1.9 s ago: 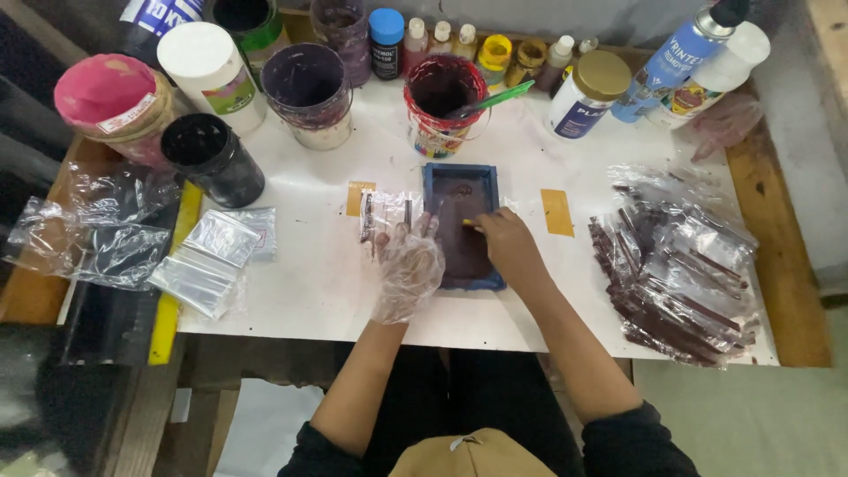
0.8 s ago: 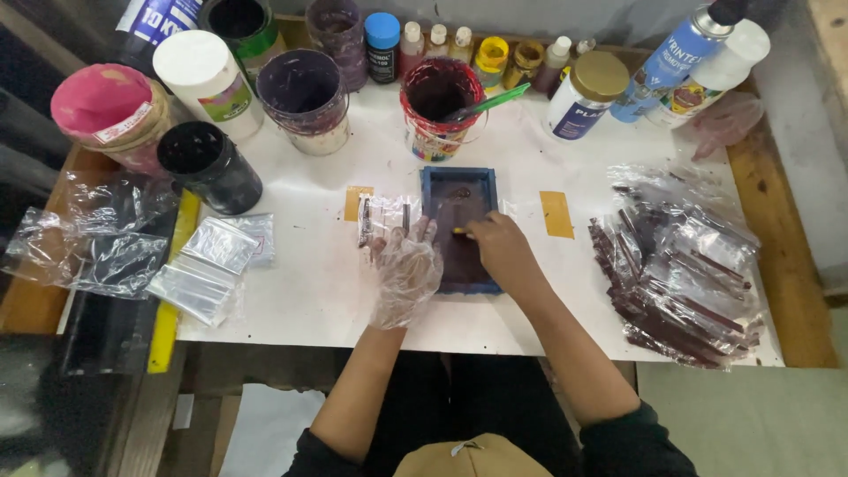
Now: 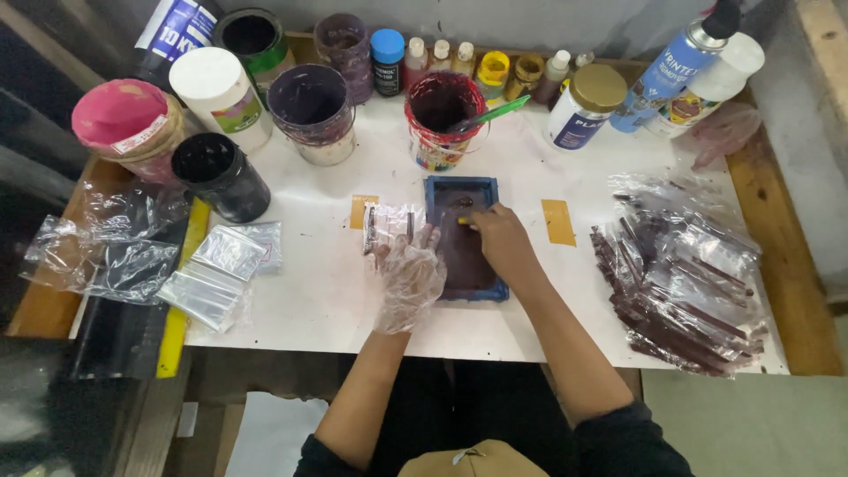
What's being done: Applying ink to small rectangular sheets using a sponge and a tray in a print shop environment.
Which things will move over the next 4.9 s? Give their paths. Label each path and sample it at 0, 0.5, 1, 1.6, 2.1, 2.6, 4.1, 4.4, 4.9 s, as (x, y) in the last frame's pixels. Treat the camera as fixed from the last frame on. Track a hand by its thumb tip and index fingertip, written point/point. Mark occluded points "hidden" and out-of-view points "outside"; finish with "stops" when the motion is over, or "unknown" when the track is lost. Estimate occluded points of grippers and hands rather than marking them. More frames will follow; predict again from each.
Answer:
blue screen printing frame: (465, 238) (464, 236) (464, 238) (465, 237) (465, 237) (465, 237) (549, 235) (514, 235) (514, 229)
yellow sponge squeegee: (465, 220) (466, 227) (469, 212) (468, 262) (466, 269) (473, 291) (552, 281) stops
left hand: (437, 257)/(436, 230) (436, 259)/(435, 236) (439, 259)/(438, 233) (441, 254)/(438, 231) (441, 256)/(439, 232) (419, 245)/(412, 219) (459, 280)/(455, 251) (466, 272)/(465, 238) (487, 269)/(475, 235)
right hand: (475, 221)/(467, 224) (477, 228)/(474, 228) (484, 214)/(479, 214) (484, 262)/(478, 262) (484, 276)/(475, 273) (476, 304)/(479, 280) (582, 273)/(590, 254) (548, 264)/(555, 245) (546, 258)/(552, 240)

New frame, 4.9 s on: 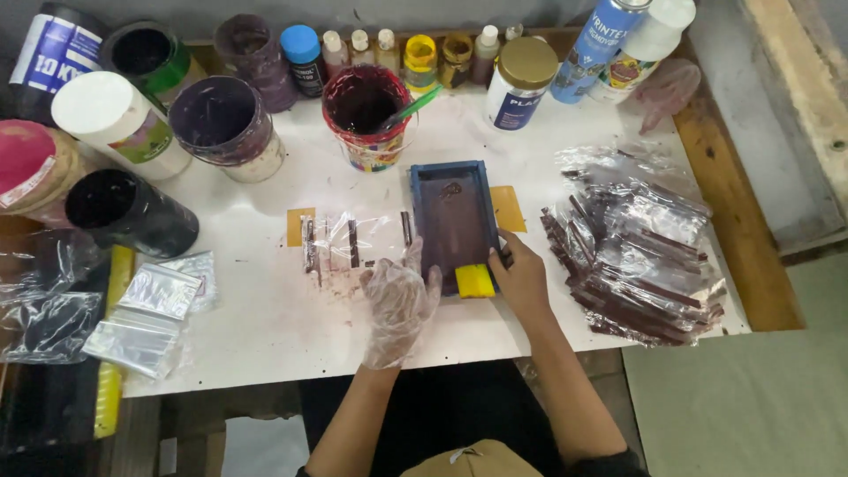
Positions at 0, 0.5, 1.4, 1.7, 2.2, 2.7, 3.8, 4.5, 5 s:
yellow sponge squeegee: (474, 280) (474, 280) (463, 231) (449, 201) (465, 208) (457, 208) (444, 241) (456, 215) (448, 266)
left hand: (433, 273)/(417, 240) (432, 273)/(423, 242) (431, 267)/(425, 232) (432, 267)/(426, 234) (452, 285)/(426, 229) (454, 294)/(427, 227) (452, 291)/(426, 227) (452, 291)/(427, 227) (450, 284)/(428, 225)
right hand: (492, 254)/(497, 233) (491, 253)/(498, 234) (475, 240)/(474, 232) (462, 206)/(464, 201) (479, 201)/(482, 195) (474, 204)/(473, 198) (469, 239)/(460, 235) (474, 208)/(475, 198) (473, 261)/(464, 258)

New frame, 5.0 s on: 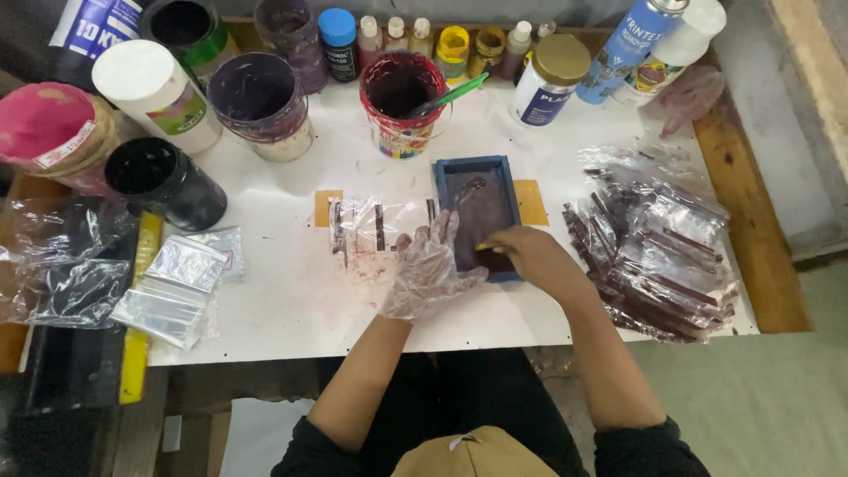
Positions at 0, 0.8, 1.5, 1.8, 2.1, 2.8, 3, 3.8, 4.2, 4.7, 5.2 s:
yellow sponge squeegee: (486, 246) (485, 233) (483, 206) (466, 203) (494, 208) (481, 199) (477, 200) (482, 227) (470, 219) (495, 236) (505, 205)
right hand: (500, 248)/(490, 245) (497, 234)/(489, 231) (492, 210)/(486, 203) (471, 208)/(463, 205) (503, 209)/(498, 198) (494, 201)/(484, 198) (490, 203)/(480, 202) (499, 229)/(485, 226) (483, 223)/(471, 219) (503, 241)/(500, 239) (511, 209)/(510, 203)

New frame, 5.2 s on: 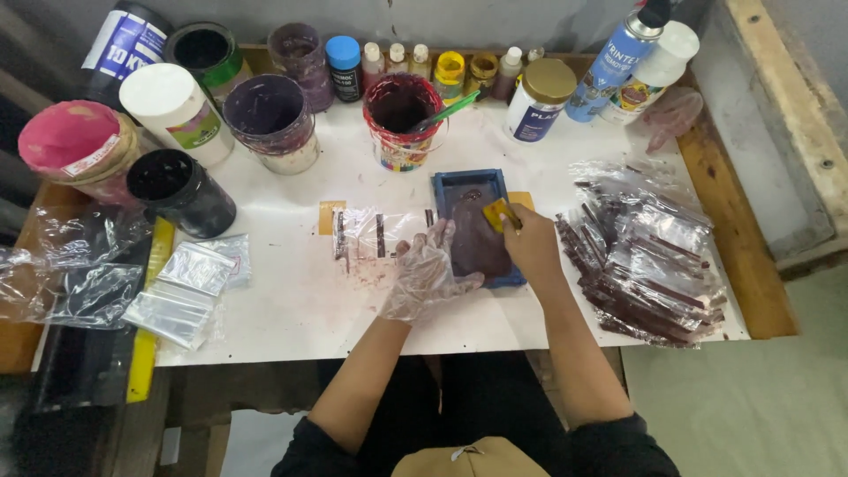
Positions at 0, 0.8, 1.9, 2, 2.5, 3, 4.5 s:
yellow sponge squeegee: (500, 213) (476, 220) (475, 194) (485, 198) (483, 248) (477, 234) (478, 228)
right hand: (505, 217)/(505, 211) (489, 221)/(479, 219) (478, 195)/(478, 191) (488, 194)/(489, 188) (500, 250)/(489, 248) (490, 240)/(482, 236) (489, 230)/(482, 225)

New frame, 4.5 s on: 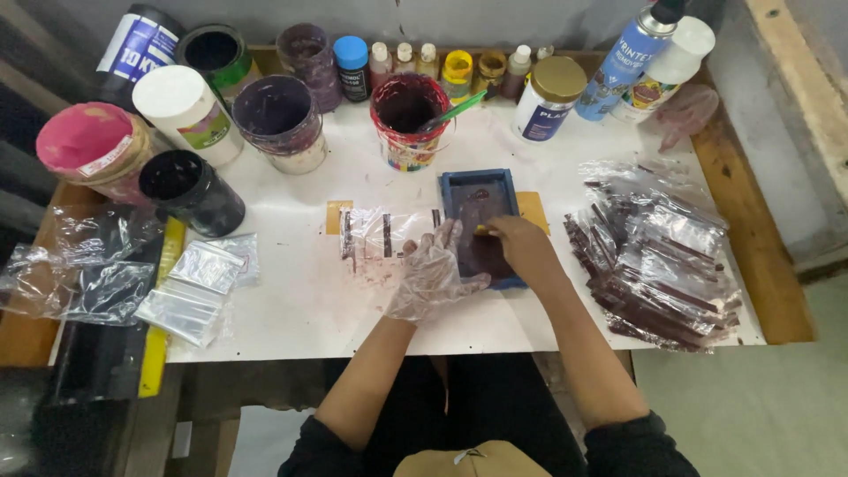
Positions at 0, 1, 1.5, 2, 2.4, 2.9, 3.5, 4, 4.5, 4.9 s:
yellow sponge squeegee: (484, 229) (480, 199) (475, 263) (475, 210) (481, 261) (473, 222) (486, 210) (474, 264) (479, 213) (487, 271)
left hand: (478, 288)/(459, 220) (481, 284)/(457, 218) (479, 283)/(456, 220) (479, 288)/(457, 220) (479, 287)/(457, 220) (477, 287)/(457, 220) (478, 285)/(457, 219) (466, 276)/(461, 221) (480, 289)/(457, 219) (481, 284)/(456, 220)
right hand: (495, 231)/(488, 226) (494, 196)/(483, 190) (493, 264)/(485, 260) (491, 212)/(481, 208) (503, 258)/(492, 258) (490, 223)/(481, 222) (501, 212)/(494, 204) (497, 269)/(485, 265) (496, 216)/(485, 210) (517, 275)/(500, 266)

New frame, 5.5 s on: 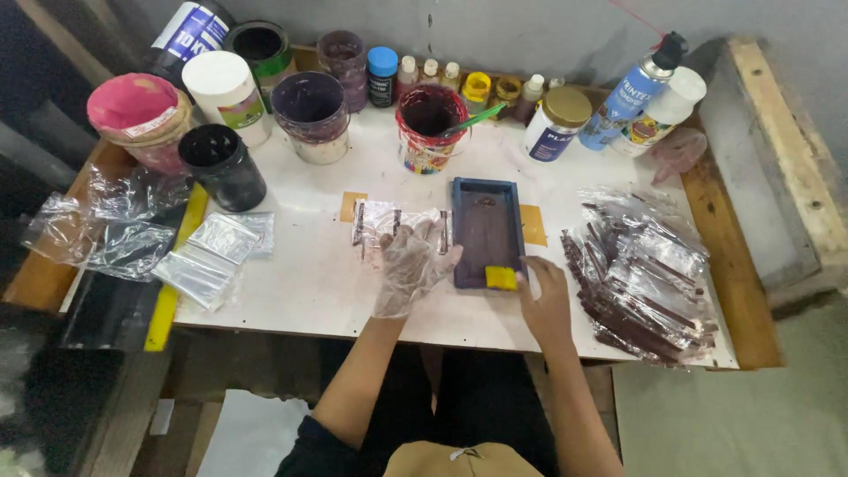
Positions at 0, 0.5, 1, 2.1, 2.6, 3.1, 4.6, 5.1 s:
blue screen printing frame: (486, 235) (490, 233) (554, 224) (326, 261) (316, 247) stops
clear plastic sheet with dark stripes: (419, 227) (419, 227) (419, 227) (419, 227) (419, 227) (419, 227) (456, 237) (487, 256)
left hand: (458, 255)/(442, 218) (433, 281)/(429, 245) (456, 268)/(434, 240) (304, 305)/(295, 309) (294, 286)/(287, 302) (353, 299)/(342, 272) (403, 257)/(406, 242) (414, 265)/(409, 241)
right hand: (518, 275)/(522, 260) (522, 258)/(527, 252) (586, 272)/(592, 265) (360, 287)/(367, 273) (347, 277)/(354, 265) (519, 251)/(519, 240) (538, 256)/(537, 253) (568, 277)/(567, 274)

